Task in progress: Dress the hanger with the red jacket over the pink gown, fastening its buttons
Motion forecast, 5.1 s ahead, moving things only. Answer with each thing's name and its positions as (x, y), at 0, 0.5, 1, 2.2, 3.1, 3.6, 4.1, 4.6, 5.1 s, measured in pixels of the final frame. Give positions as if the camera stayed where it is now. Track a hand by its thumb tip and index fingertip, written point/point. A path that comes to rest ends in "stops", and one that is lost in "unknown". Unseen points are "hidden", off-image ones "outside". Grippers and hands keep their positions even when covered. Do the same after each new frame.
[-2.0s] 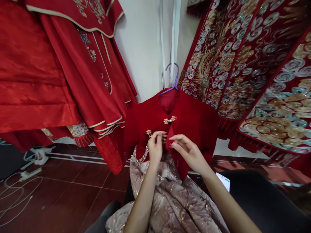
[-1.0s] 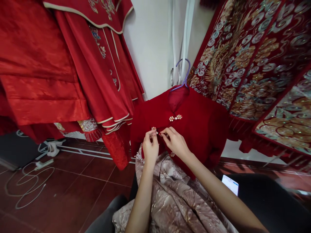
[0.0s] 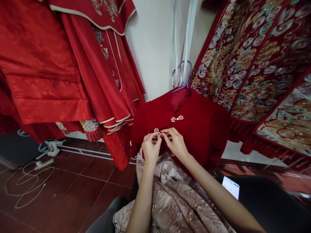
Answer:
left hand: (160, 136)/(160, 134) (151, 135)/(154, 134) (153, 149)/(153, 151) (159, 152)/(161, 148) (157, 151)/(159, 147) (161, 150)/(162, 148) (163, 147)/(161, 147) (155, 135)/(158, 134) (160, 133)/(161, 132)
right hand: (164, 134)/(161, 132) (169, 139)/(169, 134) (170, 155)/(172, 151) (168, 155)/(165, 149) (167, 149)/(168, 144) (168, 156)/(166, 148) (168, 157)/(166, 148) (167, 156)/(168, 152) (173, 156)/(171, 151)

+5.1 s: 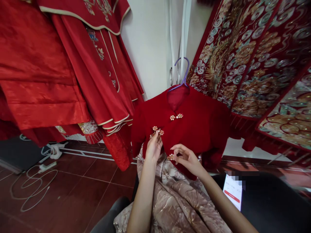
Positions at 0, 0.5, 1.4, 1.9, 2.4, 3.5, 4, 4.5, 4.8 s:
red velvet jacket: (180, 126) (180, 126) (189, 126) (188, 125) (188, 126) (190, 104) (184, 111) (187, 125) (151, 152)
pink brocade gown: (171, 197) (171, 197) (171, 197) (171, 197) (171, 197) (171, 197) (171, 197) (171, 197) (185, 179)
left hand: (159, 132)/(161, 131) (160, 132)/(159, 130) (179, 120)/(178, 118) (178, 117)/(177, 116) (180, 116)/(178, 118) (151, 117)/(145, 101) (138, 105)/(139, 104) (153, 139)/(152, 134) (140, 104)/(143, 103)
right hand: (173, 156)/(171, 150) (178, 155)/(175, 149) (192, 164)/(189, 161) (189, 157)/(187, 155) (192, 143)/(189, 140) (220, 111)/(222, 98) unknown

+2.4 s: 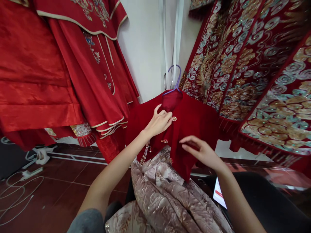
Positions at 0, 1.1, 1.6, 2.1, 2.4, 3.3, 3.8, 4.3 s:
red velvet jacket: (176, 127) (179, 108) (176, 114) (178, 127) (144, 154) stops
pink brocade gown: (165, 193) (165, 193) (165, 193) (165, 193) (174, 177) (170, 178) (173, 181) (172, 182)
left hand: (172, 119)/(171, 121) (146, 119)/(140, 104) (133, 108)/(134, 107) (148, 141)/(147, 137) (135, 107)/(138, 106) (137, 124)/(136, 128) (157, 112)/(159, 115) (151, 110)/(152, 113)
right hand: (184, 144)/(181, 142) (210, 115)/(211, 103) unknown

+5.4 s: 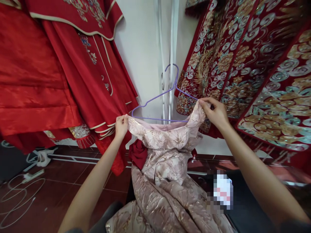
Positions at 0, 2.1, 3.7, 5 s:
red velvet jacket: (138, 154) (139, 153) (173, 125) (176, 123)
left hand: (127, 115)/(130, 120) (139, 143)/(139, 142) (130, 107)/(131, 109) (136, 119)/(137, 120)
right hand: (201, 102)/(199, 102) (189, 129)/(188, 128) (215, 107)/(210, 111) (211, 108)/(211, 105)

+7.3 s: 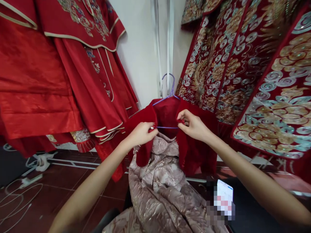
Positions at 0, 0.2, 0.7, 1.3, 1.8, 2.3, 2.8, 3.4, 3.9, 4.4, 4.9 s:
red velvet jacket: (173, 122) (172, 129) (173, 133) (172, 133) stops
left hand: (157, 131)/(154, 135) (166, 133)/(163, 137) (159, 133)/(157, 133) (166, 129)/(166, 128) (168, 132)/(167, 130) (170, 128)/(167, 130) (171, 129)/(172, 129) (164, 136)/(171, 135) (163, 151)/(163, 150) (156, 146)/(149, 140) (153, 142)/(151, 139)
right hand: (179, 126)/(179, 121) (169, 130)/(170, 124) (173, 130)/(175, 124) (172, 130)/(172, 128) (173, 128)/(171, 126) (171, 128)/(172, 123) (170, 127)/(171, 120) (180, 150)/(179, 143) (167, 156)/(165, 152) (160, 147)/(159, 145) (156, 140)/(153, 138)

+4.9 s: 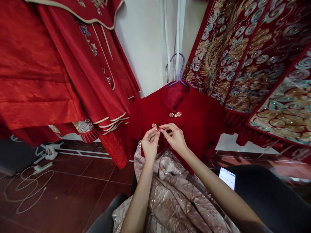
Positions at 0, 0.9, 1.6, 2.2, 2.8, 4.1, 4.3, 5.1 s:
left hand: (159, 133)/(156, 129) (156, 135)/(155, 131) (163, 153)/(158, 140) (163, 153)/(159, 141) (158, 151)/(149, 143) (159, 147)/(157, 144) stops
right hand: (163, 130)/(159, 128) (163, 130)/(162, 128) (169, 146)/(169, 147) (169, 147)/(169, 148) (166, 153)/(167, 149) (161, 144)/(160, 143) stops

